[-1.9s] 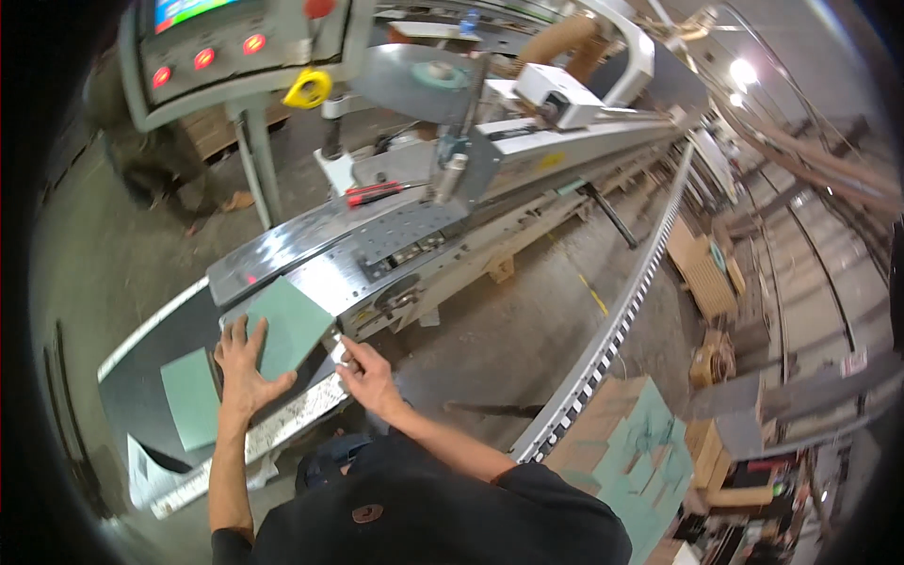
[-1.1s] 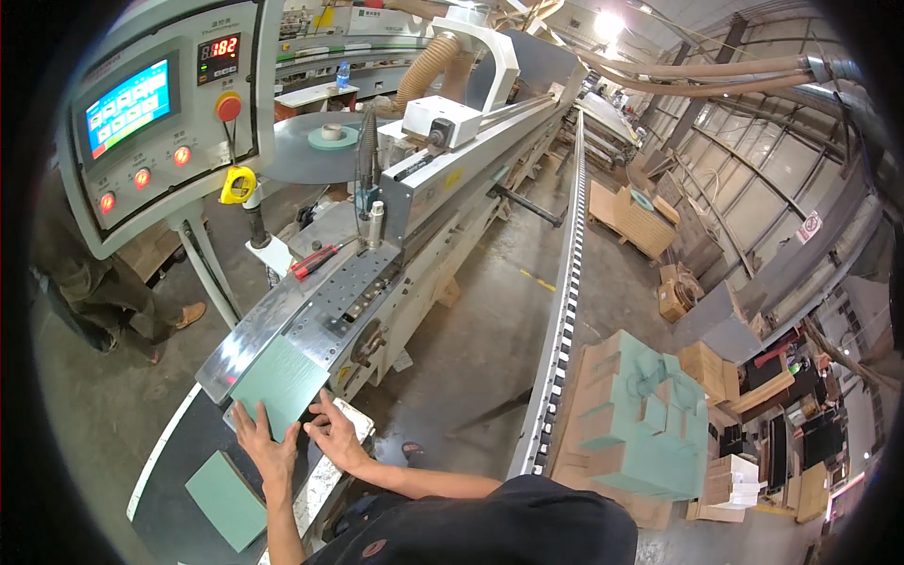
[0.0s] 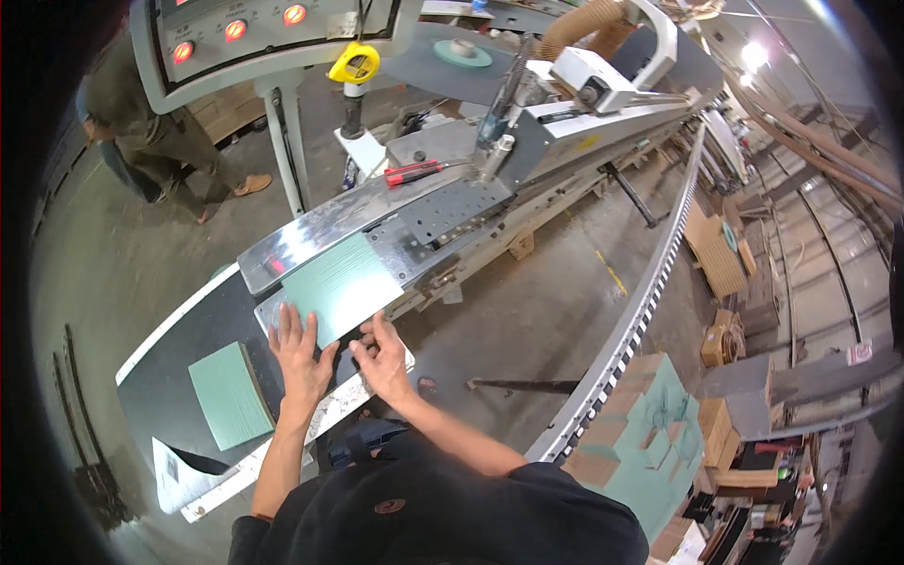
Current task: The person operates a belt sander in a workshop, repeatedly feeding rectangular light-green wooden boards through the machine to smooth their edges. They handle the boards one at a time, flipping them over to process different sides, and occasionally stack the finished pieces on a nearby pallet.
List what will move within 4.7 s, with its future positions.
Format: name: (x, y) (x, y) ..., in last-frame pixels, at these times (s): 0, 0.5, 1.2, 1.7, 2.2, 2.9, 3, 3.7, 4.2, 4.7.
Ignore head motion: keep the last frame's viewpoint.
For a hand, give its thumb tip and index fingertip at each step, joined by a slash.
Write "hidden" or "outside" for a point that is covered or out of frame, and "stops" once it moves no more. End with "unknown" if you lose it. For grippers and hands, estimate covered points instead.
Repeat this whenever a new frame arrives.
light-green rectangular board: (339, 288) (423, 243) (508, 212) (555, 196) hidden hidden hidden hidden hidden hidden
light-green rectangular board: (229, 395) (229, 395) (229, 395) (225, 393) (226, 388) (339, 294) (345, 287) (341, 290) (347, 287) (414, 250)
left hand: (333, 347)/(312, 312) (405, 296)/(389, 263) (488, 258)/(482, 232) (268, 388)/(217, 390) (263, 392)/(214, 383) (352, 333)/(340, 293) (353, 329)/(337, 294) (320, 347)/(301, 317) (322, 344)/(308, 317) (391, 305)/(379, 276)
right hand: (356, 343)/(377, 304) (426, 287)/(446, 256) (501, 232)/(513, 217) (455, 299)/(455, 281) (415, 312)/(413, 294) (414, 340)/(415, 318) (406, 341)/(408, 315) (354, 341)/(381, 297) (360, 339)/(386, 295) (423, 294)/(442, 260)

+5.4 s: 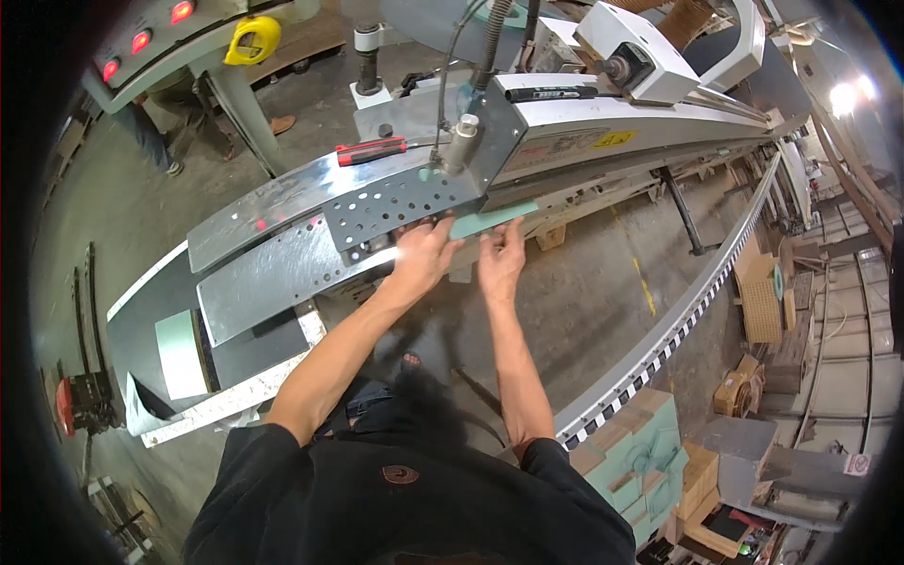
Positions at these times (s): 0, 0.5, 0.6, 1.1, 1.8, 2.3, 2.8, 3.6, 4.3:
light-green rectangular board: (492, 220) (543, 211) (543, 211) hidden hidden hidden hidden hidden hidden
light-green rectangular board: (181, 355) (181, 355) (178, 349) (170, 341) (257, 284) (253, 288) (250, 290) (295, 264) (456, 234)
left hand: (454, 248)/(450, 220) (211, 342)/(179, 332) (212, 354)/(171, 345) (197, 361)/(166, 339) (271, 327)/(255, 282) (249, 328)/(235, 298) (251, 329)/(237, 299) (300, 316)/(287, 281) (421, 262)/(415, 234)
right hand: (486, 238)/(516, 215) (459, 296)/(472, 275) (436, 301)/(445, 279) (369, 324)/(378, 300) (300, 337)/(314, 304) (277, 329)/(309, 298) (279, 332)/(312, 298) (334, 312)/(364, 276) (454, 254)/(487, 226)

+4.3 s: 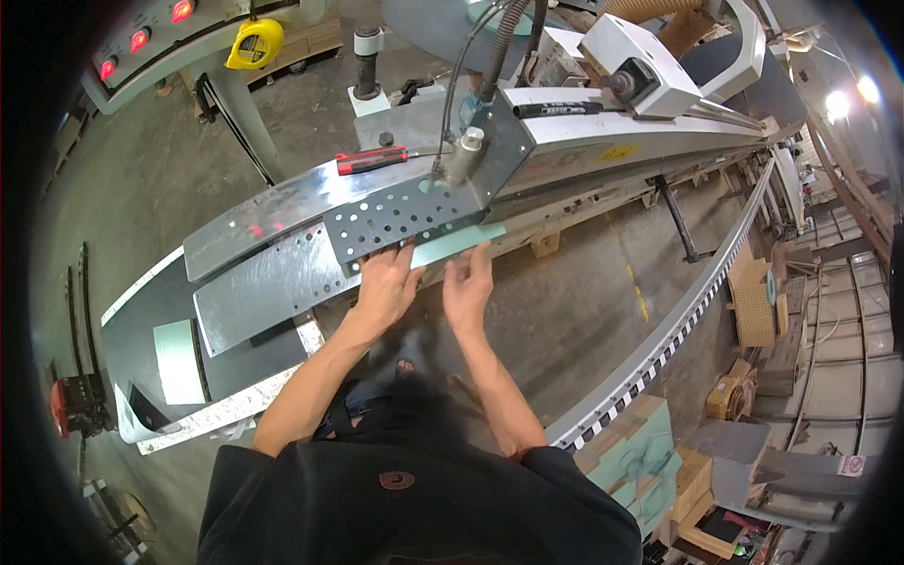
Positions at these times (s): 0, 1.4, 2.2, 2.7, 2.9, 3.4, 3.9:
light-green rectangular board: (455, 244) (581, 208) (581, 208) hidden hidden hidden hidden
light-green rectangular board: (178, 362) (189, 341) (249, 295) (252, 294) (253, 294) (272, 286) (343, 263)
left hand: (418, 271)/(412, 243) (215, 388)/(182, 332) (246, 341)/(227, 304) (246, 342)/(229, 313) (245, 342)/(228, 312) (258, 336)/(245, 306) (324, 312)/(313, 275)
right hand: (451, 263)/(485, 234) (334, 362)/(336, 335) (263, 343)/(298, 312) (258, 339)/(302, 319) (258, 338)/(303, 317) (273, 335)/(323, 306) (343, 305)/(400, 274)

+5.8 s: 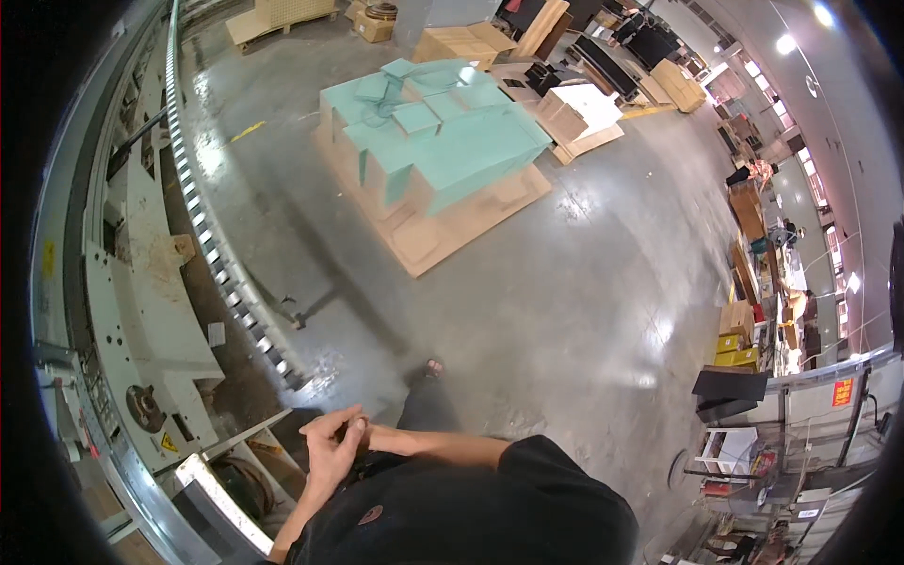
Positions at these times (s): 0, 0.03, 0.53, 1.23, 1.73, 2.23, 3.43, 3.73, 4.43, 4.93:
stack of light-green boards: (444, 175) (444, 175) (444, 175) (444, 175) (444, 175) (440, 187) (440, 187) (442, 183) (434, 196) (431, 194)
left hand: (357, 424)/(356, 409) (372, 411)/(370, 397) (485, 296)/(481, 285) (455, 220)/(459, 223) (421, 230)/(419, 229) (427, 221)/(422, 217) (426, 225)/(421, 215) (408, 217)/(402, 208) (399, 220)/(396, 216) (402, 226)/(397, 225)
right hand: (311, 444)/(298, 425) (329, 434)/(315, 418) (447, 320)/(442, 315) (486, 251)/(483, 250) (464, 249)/(462, 254) (441, 225)/(437, 227) (440, 221)/(435, 225) (445, 224)/(440, 228) (440, 224)/(436, 229) (465, 236)/(461, 243)

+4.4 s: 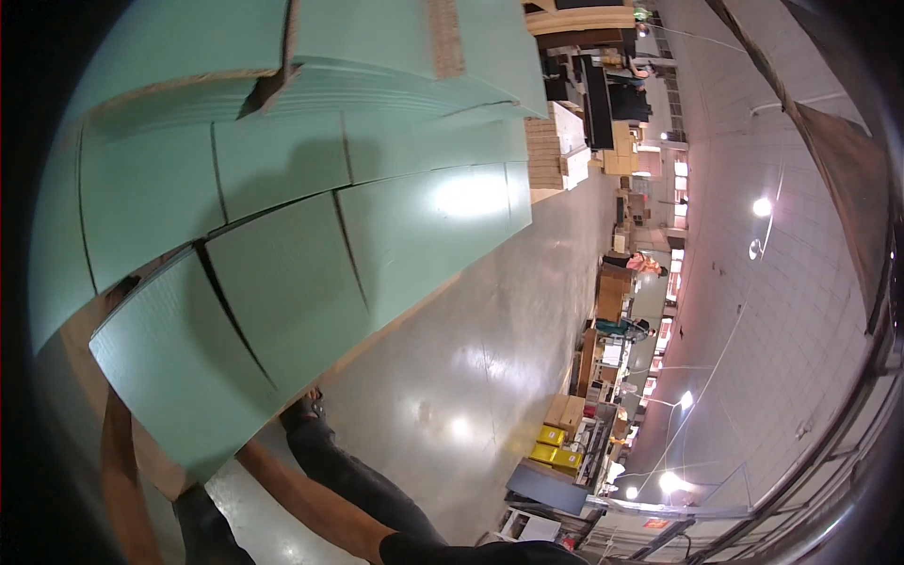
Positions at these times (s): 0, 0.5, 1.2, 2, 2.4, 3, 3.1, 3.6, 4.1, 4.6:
stack of light-green boards: (184, 367) (188, 401) (176, 452) (162, 475) (174, 472) (196, 528) (215, 555) outside hidden hidden
left hand: (131, 310)/(131, 287) (130, 354)/(123, 335) (126, 445)/(119, 436) (108, 446)/(119, 424) (120, 450)/(126, 428) (132, 497)/(137, 476) (144, 522)/(147, 499) unknown
right hand: (211, 383)/(202, 374) (272, 466)/(259, 457) (228, 370)/(216, 366) unknown

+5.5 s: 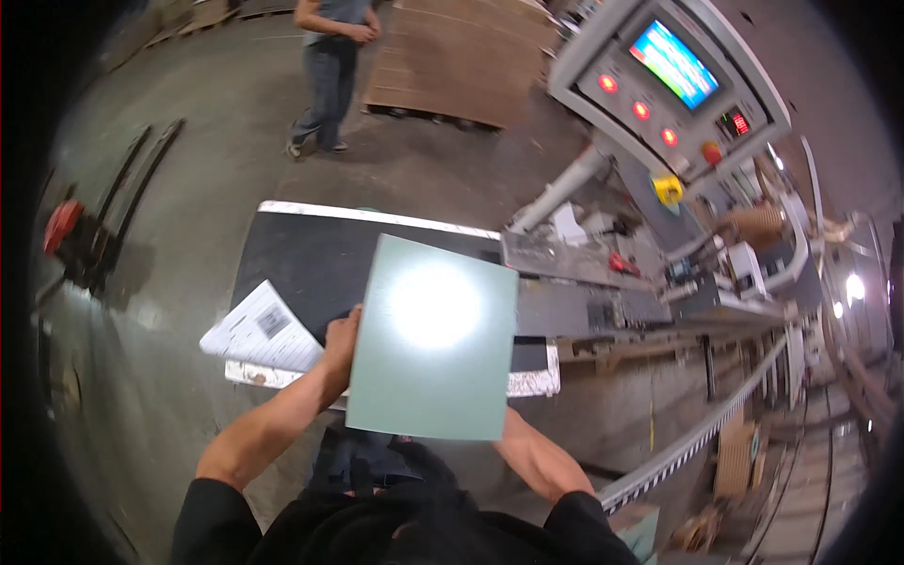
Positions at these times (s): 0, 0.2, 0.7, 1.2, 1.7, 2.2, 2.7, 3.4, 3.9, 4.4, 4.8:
stack of light-green boards: (432, 339) (405, 332) (392, 302) (409, 314) stops
light-green rectangular board: hidden hidden hidden (412, 297) (415, 274) (595, 344) (577, 312) (584, 312) (628, 330) (656, 337) (686, 340)
left hand: (360, 306)/(377, 325) (356, 294)/(372, 312) (320, 257)/(341, 259) (331, 273)/(341, 242) (242, 246)/(274, 224) (545, 358)/(552, 325) (531, 345)/(541, 309) (548, 344)/(555, 319) (602, 345)/(608, 324) (636, 346)/(635, 338) (618, 333)/(632, 302)

